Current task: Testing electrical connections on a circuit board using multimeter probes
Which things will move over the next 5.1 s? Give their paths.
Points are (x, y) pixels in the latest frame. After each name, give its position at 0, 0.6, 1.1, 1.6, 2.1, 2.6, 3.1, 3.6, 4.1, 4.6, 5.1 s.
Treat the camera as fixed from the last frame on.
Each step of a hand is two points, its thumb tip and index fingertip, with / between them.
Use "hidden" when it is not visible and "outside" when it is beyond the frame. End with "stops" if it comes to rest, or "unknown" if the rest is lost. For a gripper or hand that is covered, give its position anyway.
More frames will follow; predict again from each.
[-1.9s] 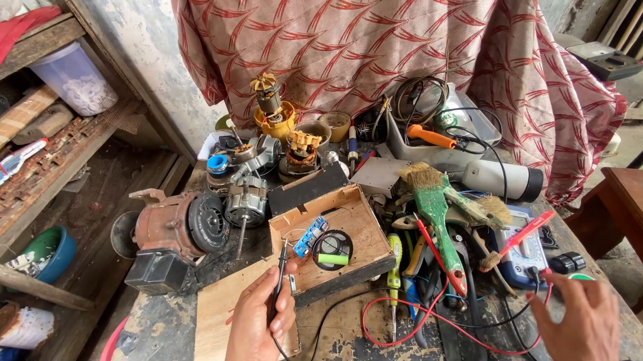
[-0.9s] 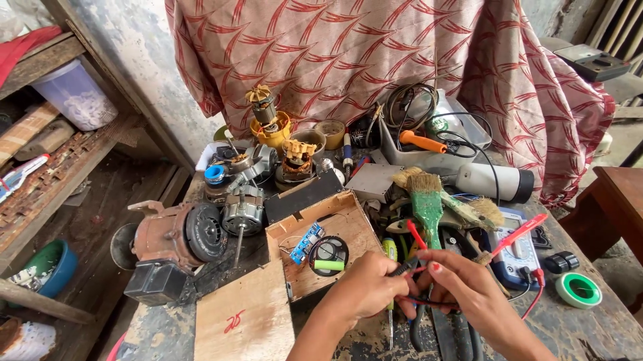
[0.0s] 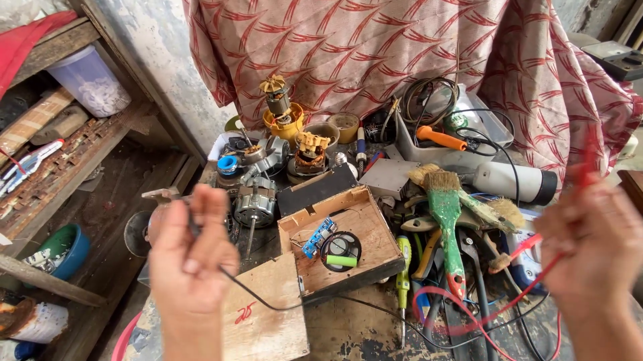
black multimeter probe: (192, 221) (346, 251) (341, 252) (340, 264) (331, 272) (326, 273) (312, 253) (309, 252) (311, 251) (302, 248) (304, 245)
red multimeter probe: (587, 165) (404, 223) (377, 239) (367, 255) (360, 264) (355, 261) (333, 232) (330, 227) (330, 221) (337, 214) (337, 213)
left hand: (182, 203)/(206, 192) (343, 256)/(360, 237) (340, 254)/(352, 224) (340, 267)/(351, 238) (331, 273)/(341, 247) (328, 270)/(338, 243) (318, 240)/(322, 219) (310, 237)/(316, 217) (316, 227)/(309, 215) (312, 229)/(306, 219) (311, 227)/(310, 213)
right hand: (574, 194)/(575, 183) (423, 234)/(406, 223) (395, 250)/(386, 240) (378, 262)/(360, 246) (373, 272)/(350, 251) (372, 268)/(349, 246) (343, 236)/(329, 223) (336, 231)/(321, 221) (329, 225)/(318, 216) (334, 221)/(320, 215) (334, 219)/(321, 213)

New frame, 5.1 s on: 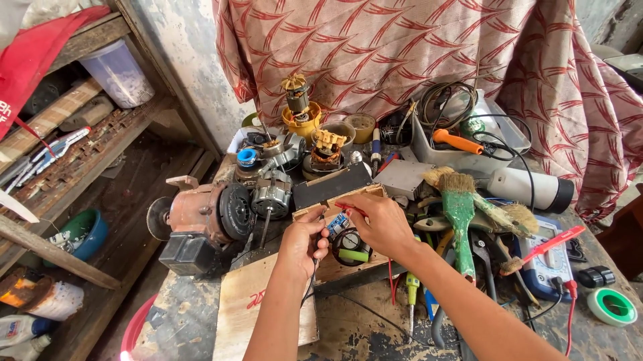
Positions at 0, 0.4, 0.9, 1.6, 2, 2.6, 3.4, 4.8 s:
red multimeter probe: (351, 209) (341, 216) (343, 214) (338, 217) (344, 212) (343, 220) (339, 226) (337, 225)

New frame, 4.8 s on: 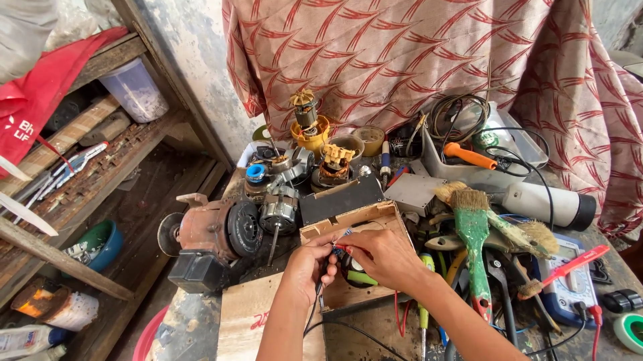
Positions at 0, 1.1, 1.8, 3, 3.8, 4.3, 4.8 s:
black multimeter probe: (323, 269) (323, 268) (323, 266) (323, 243) (321, 244) stops
red multimeter probe: (345, 248) (350, 241) (348, 240) (367, 226) (369, 225) (372, 222) (372, 227)
right hand: (352, 246)/(338, 238) (354, 245)/(342, 237) (357, 241)/(341, 233) (363, 235)/(364, 238) (366, 232)/(367, 235) (369, 228)/(369, 234) (372, 235)/(371, 241)

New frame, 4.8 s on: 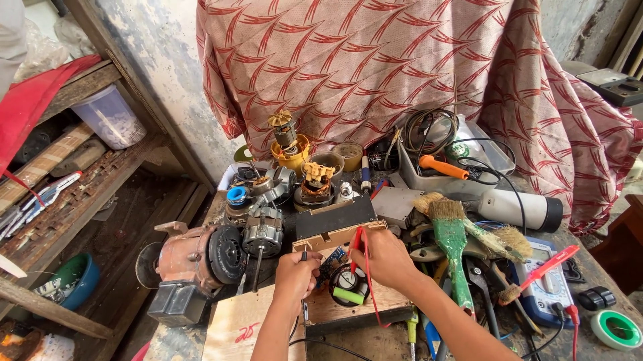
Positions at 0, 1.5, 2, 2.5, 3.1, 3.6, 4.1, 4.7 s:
black multimeter probe: (303, 259) (304, 260) (304, 261) (304, 259) (310, 261) (319, 265) stops
blue circuit board: (333, 260) (333, 260) (333, 261) (332, 263) (336, 261) (335, 267) (336, 273) (336, 277)
left hand: (316, 265)/(323, 260) (317, 266)/(323, 262) (317, 265)/(324, 261) (316, 266)/(323, 261) (326, 270)/(321, 260) (323, 278)/(330, 278) (335, 284)/(328, 276) (336, 286)/(328, 281)

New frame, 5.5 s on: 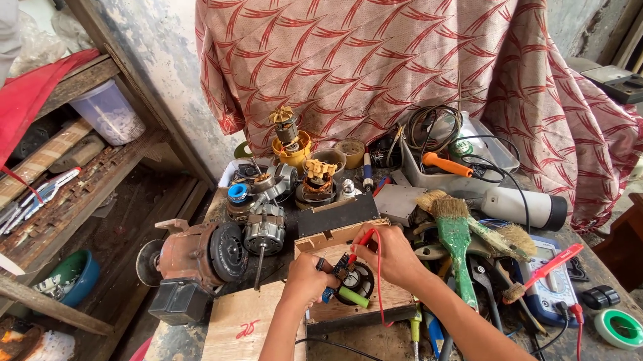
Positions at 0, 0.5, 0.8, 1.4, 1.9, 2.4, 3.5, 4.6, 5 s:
right hand: (351, 244)/(355, 250) (354, 244)/(356, 250) (354, 244)/(356, 250) (355, 243)/(356, 250) (355, 244)/(356, 251) (347, 247)/(351, 250) (353, 247)/(354, 251) (344, 257)/(345, 254) (344, 258)/(347, 254)

